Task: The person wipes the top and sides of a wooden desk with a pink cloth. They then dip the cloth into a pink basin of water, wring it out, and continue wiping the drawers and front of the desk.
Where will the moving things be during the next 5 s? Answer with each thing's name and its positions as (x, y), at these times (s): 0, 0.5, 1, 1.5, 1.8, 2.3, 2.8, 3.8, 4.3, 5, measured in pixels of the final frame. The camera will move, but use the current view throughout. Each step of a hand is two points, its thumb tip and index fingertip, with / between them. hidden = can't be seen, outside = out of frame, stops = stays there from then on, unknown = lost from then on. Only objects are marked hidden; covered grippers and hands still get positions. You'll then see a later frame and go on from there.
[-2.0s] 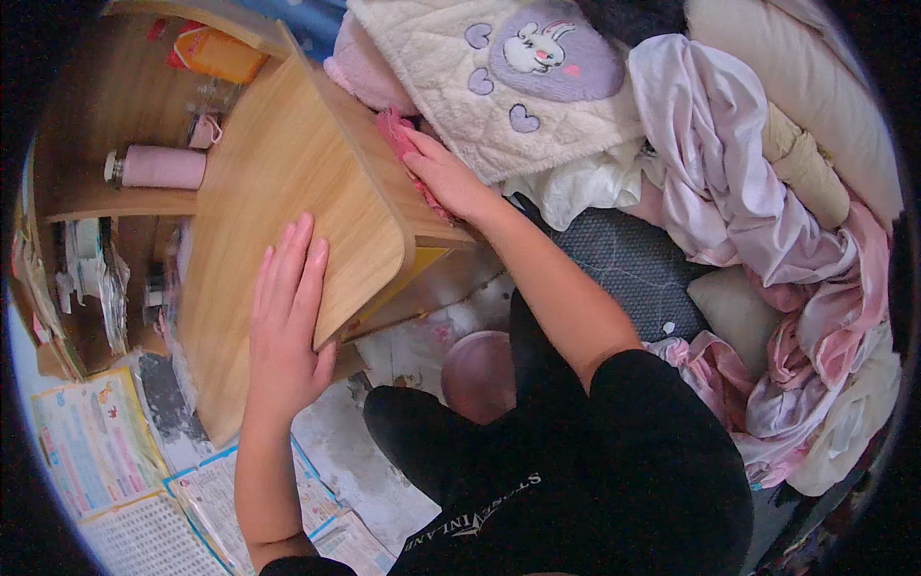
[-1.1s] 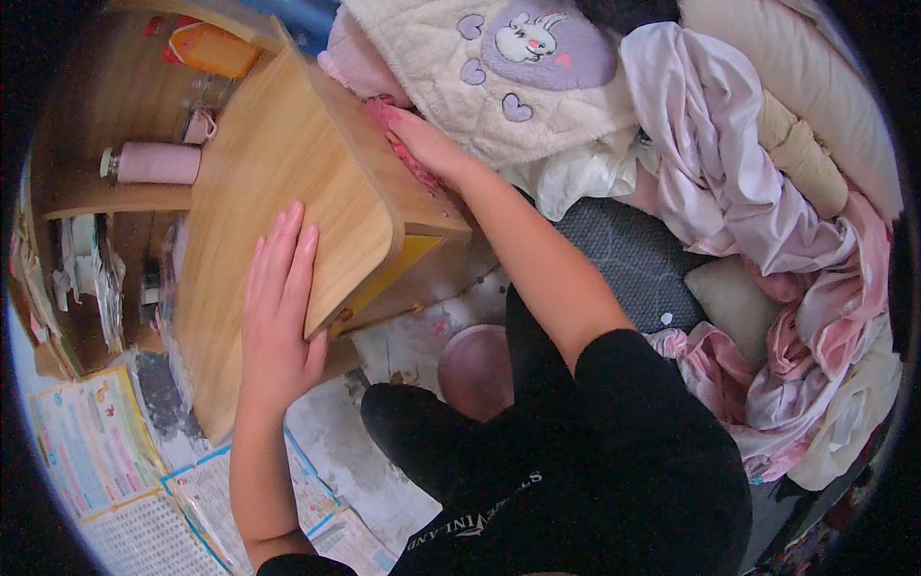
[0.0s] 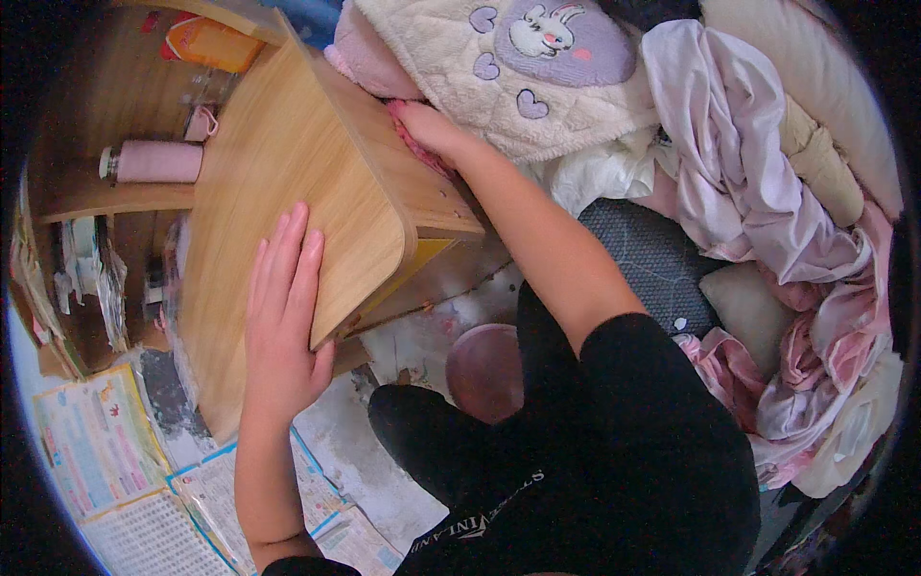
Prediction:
pink cloth: (409, 134) (419, 170) (382, 150) (425, 128) (418, 131) (434, 126) (440, 131) (436, 132) (438, 123) (400, 131)
right hand: (391, 110)/(396, 131) (418, 168)/(405, 128) (383, 123)/(363, 102) (408, 106)/(410, 125) (402, 101)/(405, 123) (417, 101)/(418, 120) (418, 102)/(420, 120) (413, 102)/(418, 121) (416, 99)/(423, 118) (384, 136)/(378, 97)

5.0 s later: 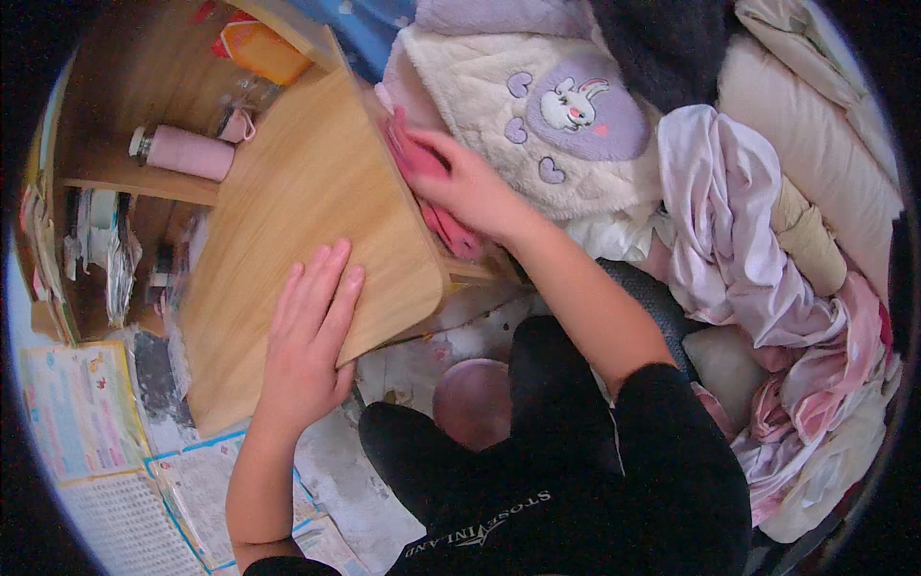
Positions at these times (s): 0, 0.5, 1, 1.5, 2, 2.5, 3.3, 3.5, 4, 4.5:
pink cloth: (424, 176) (395, 93) (399, 93) (428, 115) (422, 127) (412, 120) (380, 70) (382, 57) (360, 42) (392, 76)
left hand: (339, 347)/(361, 267) (353, 356)/(375, 282) (358, 360)/(376, 291) (364, 359)/(379, 288) (354, 356)/(377, 290) (355, 356)/(376, 291) (353, 354)/(378, 272) (353, 351)/(378, 269) (355, 360)/(378, 279) (355, 344)/(375, 268)
right hand: (410, 178)/(408, 138) (343, 54)/(335, 78) (355, 50)/(339, 69) (381, 65)/(374, 86) (375, 85)/(369, 104) (378, 83)/(372, 102) (367, 85)/(362, 72) (375, 42)/(367, 40) (340, 29)/(333, 34) (374, 64)/(360, 70)

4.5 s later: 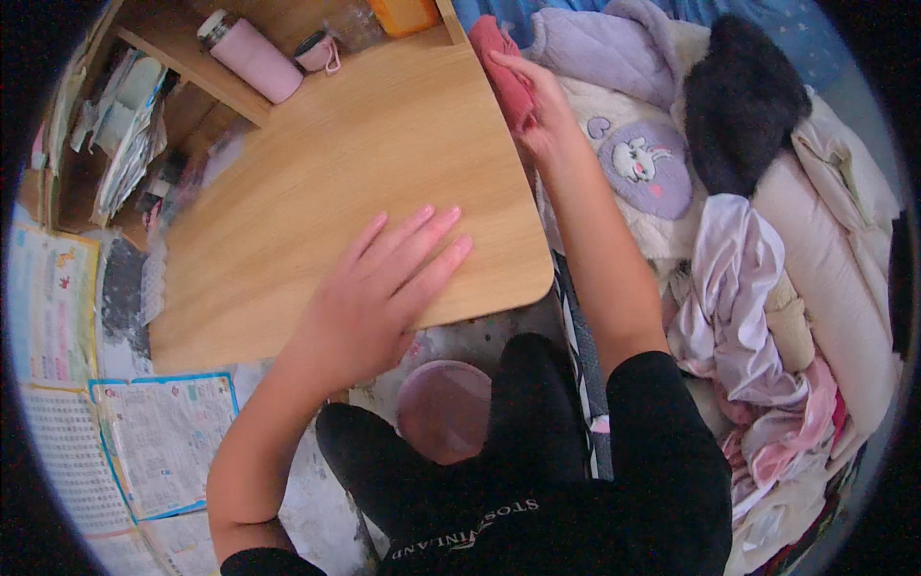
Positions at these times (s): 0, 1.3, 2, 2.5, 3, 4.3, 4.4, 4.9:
pink cloth: (502, 72) (478, 43) (482, 27) (480, 37) (534, 113) (343, 278) (422, 273) (198, 335)
left hand: (405, 310)/(465, 241) (403, 318)/(463, 239) (412, 309)/(472, 241) (415, 311)/(469, 246) (416, 299)/(478, 230) (216, 339)/(189, 318) (212, 346)/(182, 330) (206, 375)/(175, 372)
right hand: (495, 55)/(472, 53) (478, 17)/(459, 22) outside outside (491, 73)/(507, 67) (332, 292)/(332, 245) (400, 264)/(398, 206) (195, 341)/(185, 305)

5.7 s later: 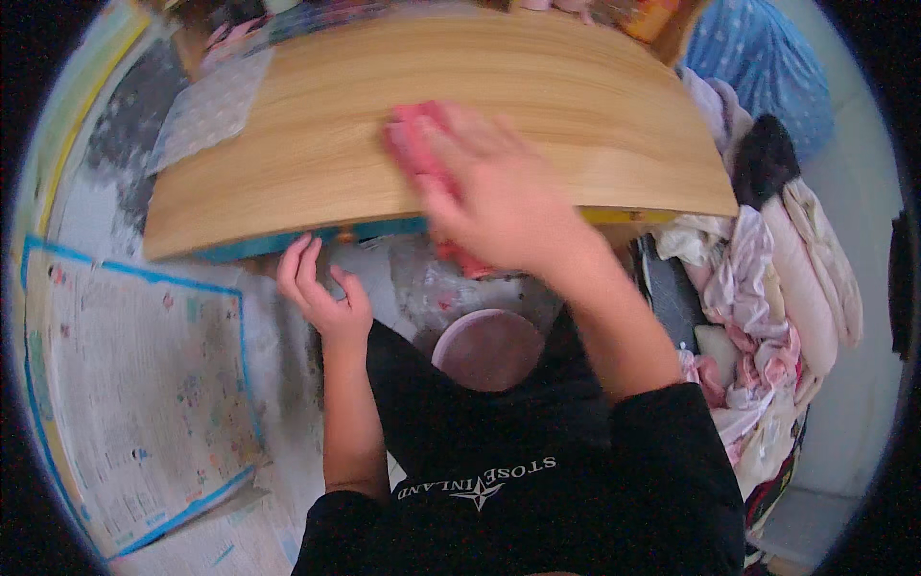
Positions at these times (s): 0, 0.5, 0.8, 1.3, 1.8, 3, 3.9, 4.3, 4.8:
pink cloth: (427, 161) (693, 191) (690, 148) (682, 125) (624, 57) (649, 240) (662, 227) (680, 227) (568, 231)
left hand: (334, 268)/(316, 241) (502, 204)/(509, 151) (557, 182)/(561, 123) (559, 184)/(529, 128) (549, 190)/(512, 136) (604, 266)/(586, 233) (615, 206)/(615, 195) (654, 220)/(655, 200) (501, 223)/(504, 195)
right hand: (435, 183)/(438, 121) (693, 186)/(704, 150) (679, 124)/(680, 100) (681, 105)/(666, 99) (618, 33)/(608, 33) (689, 224)/(679, 204) (693, 228)/(690, 212) (715, 230)/(707, 209) (621, 222)/(612, 202)

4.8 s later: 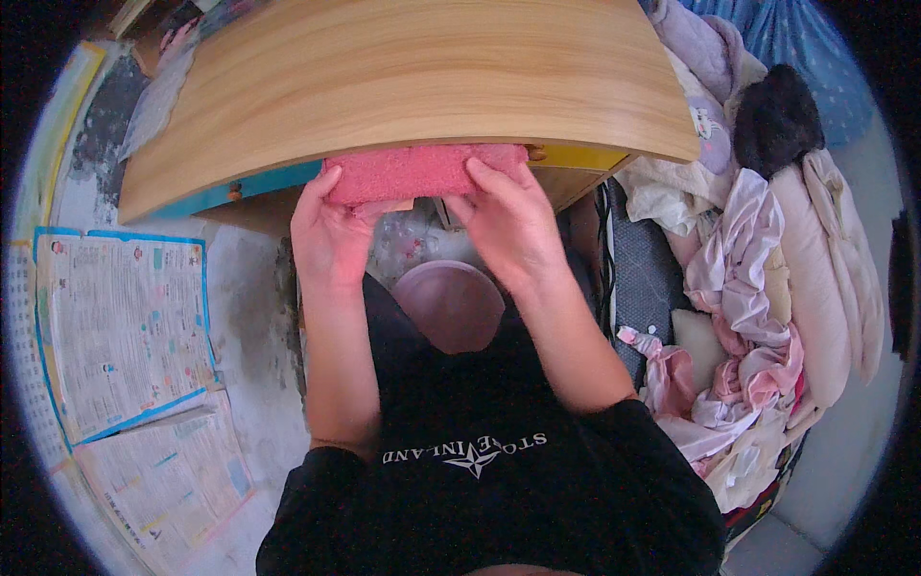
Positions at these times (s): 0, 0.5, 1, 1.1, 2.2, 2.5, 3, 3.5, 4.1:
pink cloth: (417, 173) (596, 166) (603, 168) (602, 168) (532, 170) (593, 172) (531, 171) (545, 169) (483, 184)
left hand: (332, 171)/(355, 141) (522, 145)/(543, 129) (533, 148)/(555, 135) (537, 148)/(561, 138) (453, 147)/(475, 124) (535, 147)/(554, 129) (303, 217)/(259, 193) (283, 203)/(242, 170) (276, 194)/(233, 176)
right hand: (490, 158)/(488, 135) (662, 176)/(657, 149) (671, 169)/(661, 144) (674, 172)/(664, 144) (613, 160)/(604, 140) (665, 167)/(659, 141) (601, 178)/(595, 149) (613, 186)/(595, 162) (552, 193)/(534, 164)

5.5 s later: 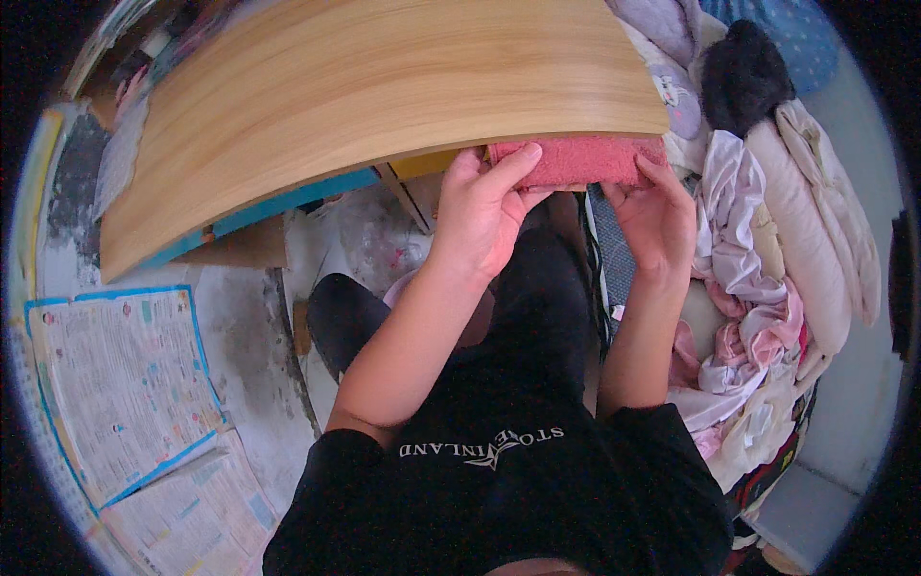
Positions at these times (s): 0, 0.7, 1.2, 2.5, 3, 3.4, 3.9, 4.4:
pink cloth: (576, 160) (312, 205) (190, 250) (370, 193) (583, 159) (475, 177) (227, 235) (150, 266)
left hand: (528, 146)/(529, 120) (256, 219)/(260, 188) (153, 262)/(156, 242) (307, 193)/(304, 163) (534, 143)/(521, 116) (411, 180)/(408, 154) (185, 247)/(189, 224) (123, 276)/(126, 268)
right hand: (647, 162)/(638, 129) (379, 185)/(382, 153) (204, 234)/(206, 217) (455, 157)/(453, 148) (656, 150)/(645, 128) (571, 161)/(563, 136) (267, 219)/(267, 189) (156, 262)/(151, 247)

